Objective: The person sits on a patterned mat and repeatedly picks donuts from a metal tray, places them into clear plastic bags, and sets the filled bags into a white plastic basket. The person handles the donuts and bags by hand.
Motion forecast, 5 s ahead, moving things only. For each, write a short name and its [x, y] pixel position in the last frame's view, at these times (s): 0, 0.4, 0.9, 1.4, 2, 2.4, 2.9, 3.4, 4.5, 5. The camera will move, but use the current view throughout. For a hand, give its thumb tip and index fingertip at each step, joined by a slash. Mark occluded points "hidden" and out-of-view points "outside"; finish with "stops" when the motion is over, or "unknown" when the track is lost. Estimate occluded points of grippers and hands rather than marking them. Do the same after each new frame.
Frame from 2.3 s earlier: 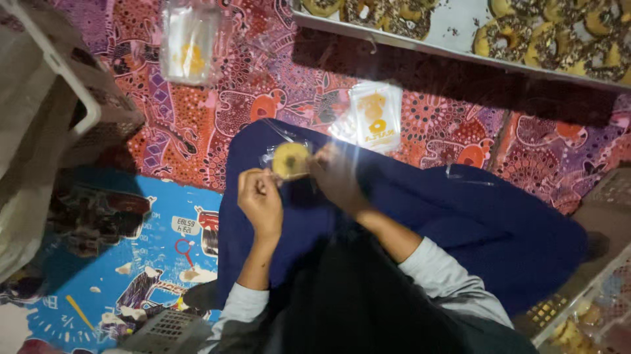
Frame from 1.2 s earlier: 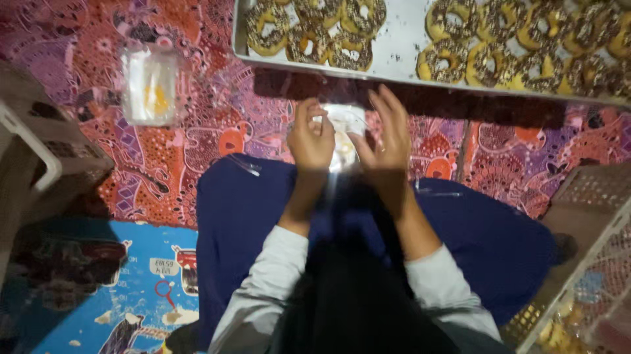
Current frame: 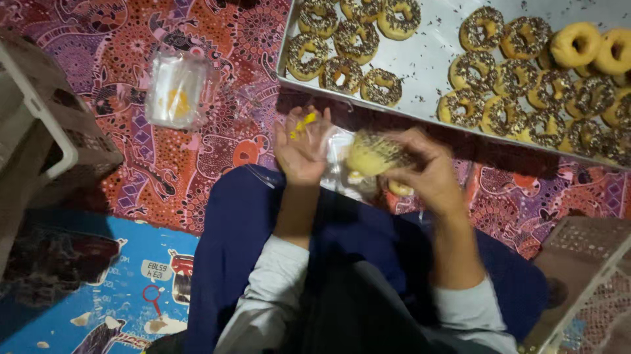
chocolate sprinkle donut: [375, 154] [346, 145] [266, 239] [269, 239] [272, 238] [280, 204] [412, 182] stops
chocolate sprinkle donut: [381, 88] [381, 88] [381, 88] [381, 88] [381, 88] [381, 88] [381, 88] [381, 88] [396, 88] [334, 142]
clear bag with yellow logo: [306, 128] [333, 132] [264, 231] [266, 229] [268, 227] [281, 203] [411, 182] stops
clear bag with yellow logo: hidden hidden hidden hidden hidden hidden hidden [362, 156] [298, 131] [326, 125]
left hand: [273, 121]/[296, 112] [321, 152]/[336, 120] [244, 221]/[255, 214] [259, 225]/[265, 217] [236, 212]/[249, 208] [262, 211]/[258, 224] [357, 156]/[354, 143] [354, 152]/[344, 130] [265, 121]/[292, 111] [325, 144]/[347, 126]
right hand: [383, 168]/[389, 131] [341, 160]/[362, 120] [281, 214]/[282, 204] [260, 233]/[253, 202] [278, 205]/[273, 207] [313, 209]/[314, 199] [428, 171]/[438, 163] [375, 160]/[371, 154] [392, 114]/[401, 76] [335, 163]/[357, 123]

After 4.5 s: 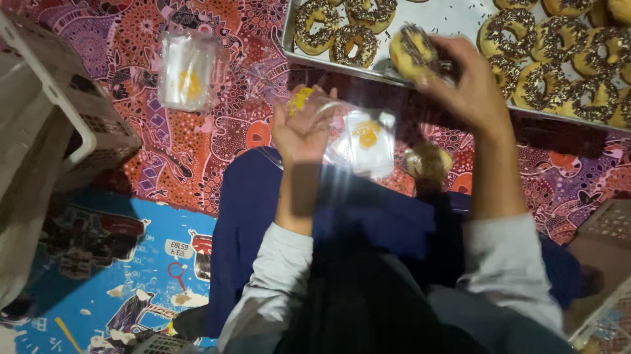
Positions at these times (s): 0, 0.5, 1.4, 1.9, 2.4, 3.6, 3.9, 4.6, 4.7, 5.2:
donut in clear bag: [419, 167] [419, 167] [419, 167] [419, 167] [419, 167] [456, 189] [517, 235] hidden hidden hidden
chocolate sprinkle donut: [431, 161] [431, 161] [431, 161] [431, 161] [431, 161] [464, 185] [523, 234] hidden hidden hidden
chocolate sprinkle donut: [416, 54] [345, 118] [305, 177] [286, 204] [278, 201] [465, 180] [516, 229] hidden hidden hidden
clear bag with yellow logo: [431, 161] [431, 161] [431, 161] [431, 161] [431, 161] [460, 184] [516, 231] hidden hidden hidden
clear bag with yellow logo: [308, 106] [334, 99] [299, 170] [282, 203] [279, 202] [469, 182] [525, 232] hidden hidden hidden
left hand: [273, 97]/[300, 85] [334, 121]/[360, 99] [257, 196]/[260, 186] [251, 205]/[238, 192] [260, 210]/[259, 218] [440, 159]/[439, 152] [402, 112]/[403, 120] [353, 126]/[351, 117] [357, 125]/[355, 119] [370, 126]/[368, 121]
right hand: [411, 85]/[422, 40] [344, 141]/[368, 96] [265, 223]/[253, 202] [293, 197]/[285, 183] [296, 199]/[304, 199] [461, 185]/[475, 163] [537, 254]/[532, 222] [613, 324]/outside [612, 303]/outside [606, 299]/outside

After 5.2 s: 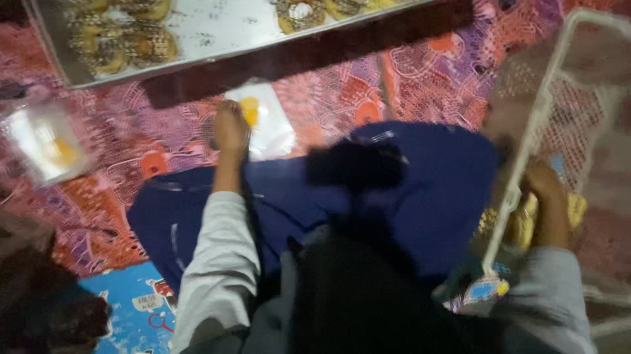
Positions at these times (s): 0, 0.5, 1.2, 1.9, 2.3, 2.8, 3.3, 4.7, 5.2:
chocolate sprinkle donut: hidden hidden hidden hidden hidden outside outside [82, 276] [84, 318]
clear bag with yellow logo: hidden hidden hidden hidden [192, 113] [111, 115] [74, 144] [87, 267] [91, 310]
thin stack of printed plastic bags: [260, 120] [255, 109] [227, 102] [245, 115] [222, 132] stops
left hand: [238, 109]/[235, 105] [239, 103]/[225, 88] [219, 108]/[213, 100] [217, 108]/[215, 100] [202, 111]/[176, 94] [168, 142]/[142, 135] [72, 136]/[85, 131] [113, 242]/[112, 229] [114, 252]/[120, 239]
right hand: [521, 142]/[545, 127] [278, 131]/[288, 90] [279, 132]/[274, 112] [256, 93]/[272, 90] [213, 104]/[212, 98] [180, 133]/[166, 106] outside [150, 218]/[144, 202] [114, 270]/[85, 271]

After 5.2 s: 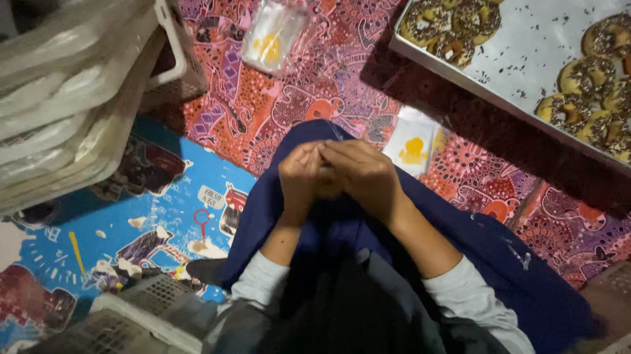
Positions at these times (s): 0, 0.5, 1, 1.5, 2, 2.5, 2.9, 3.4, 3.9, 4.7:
chocolate sprinkle donut: [328, 182] [330, 162] [329, 170] [411, 148] [469, 174] stops
clear bag with yellow logo: [328, 180] [329, 154] [327, 164] [409, 147] [468, 174] stops
clear bag with yellow logo: hidden hidden hidden hidden hidden [434, 141] [438, 137] [439, 135] [454, 137] [405, 96]
left hand: [317, 149]/[322, 144] [311, 150]/[314, 136] [301, 153]/[307, 153] [397, 148]/[394, 146] [418, 137]/[425, 130] [424, 124]/[423, 116] [425, 124]/[424, 122] [425, 131]/[426, 128] [435, 122]/[437, 115] [383, 78]/[383, 75]
right hand: [334, 164]/[327, 148] [379, 158]/[377, 140] [349, 151]/[346, 150] [418, 152]/[425, 142] [456, 137]/[467, 137] [442, 138]/[445, 142] [452, 140]/[474, 123] [449, 141]/[445, 134] [474, 140]/[485, 128] [480, 77]/[486, 48]

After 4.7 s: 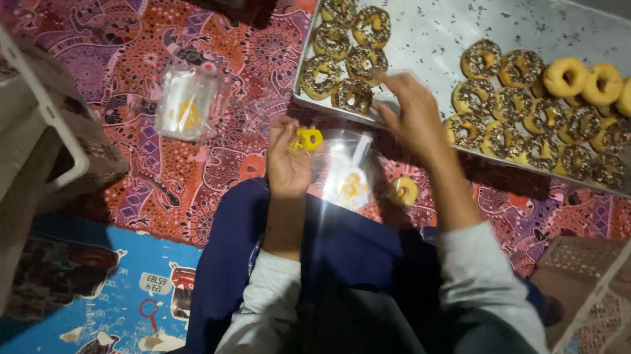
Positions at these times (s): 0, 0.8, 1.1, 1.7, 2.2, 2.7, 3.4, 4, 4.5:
chocolate sprinkle donut: [352, 97] [337, 164] [337, 164] [279, 253] [276, 252] [293, 252] [284, 215] [416, 186] [409, 192]
clear bag with yellow logo: [315, 143] [323, 149] [331, 154] [281, 243] [278, 248] [291, 241] [284, 212] [415, 186] [408, 192]
left hand: [289, 131]/[289, 127] [271, 131]/[289, 106] [328, 206]/[308, 162] [265, 234]/[271, 228] [264, 228]/[267, 218] [252, 244]/[241, 225] [263, 227]/[264, 231] [358, 160]/[356, 154] [360, 171]/[355, 160]
right hand: [374, 114]/[372, 89] [332, 184]/[347, 147] [330, 187]/[347, 150] [286, 234]/[287, 231] [272, 238]/[258, 221] [297, 235]/[284, 222] [313, 214]/[312, 215] [430, 178]/[450, 170] [379, 177]/[374, 173]

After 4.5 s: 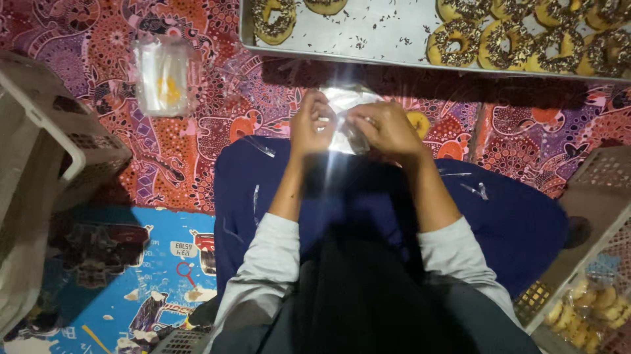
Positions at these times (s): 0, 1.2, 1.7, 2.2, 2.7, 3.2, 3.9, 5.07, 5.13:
chocolate sprinkle donut: [397, 129] [397, 129] [397, 129] [397, 129] [397, 129] [397, 129] [397, 129] [407, 137] [427, 141]
chocolate sprinkle donut: [417, 124] [417, 124] [417, 124] [417, 124] [417, 124] [417, 124] [417, 124] [421, 138] [444, 142]
chocolate sprinkle donut: [325, 3] [319, 53] [291, 102] [255, 203] [249, 227] [251, 192] [220, 176] [419, 135] [441, 139]
clear bag with yellow logo: hidden hidden hidden hidden hidden hidden hidden [414, 139] [435, 143]
clear bag with yellow logo: [417, 124] [417, 124] [417, 124] [417, 124] [417, 124] [417, 124] [417, 124] [420, 138] [443, 142]
clear bag with yellow logo: [343, 116] [237, 85] [274, 85] [253, 196] [247, 225] [247, 187] [221, 176] [420, 135] [442, 140]
left hand: [336, 116]/[329, 104] [203, 79]/[224, 66] [296, 135]/[288, 97] [234, 201]/[240, 190] [237, 197]/[242, 188] [219, 213]/[217, 196] [210, 212]/[215, 214] [410, 134]/[411, 131] [435, 142]/[438, 137]
right hand: [353, 119]/[349, 115] [315, 77]/[335, 32] [291, 129]/[304, 82] [264, 204]/[268, 186] [236, 221]/[217, 209] [268, 204]/[265, 175] [260, 182]/[261, 182] [412, 131]/[425, 114] [439, 145]/[457, 123]

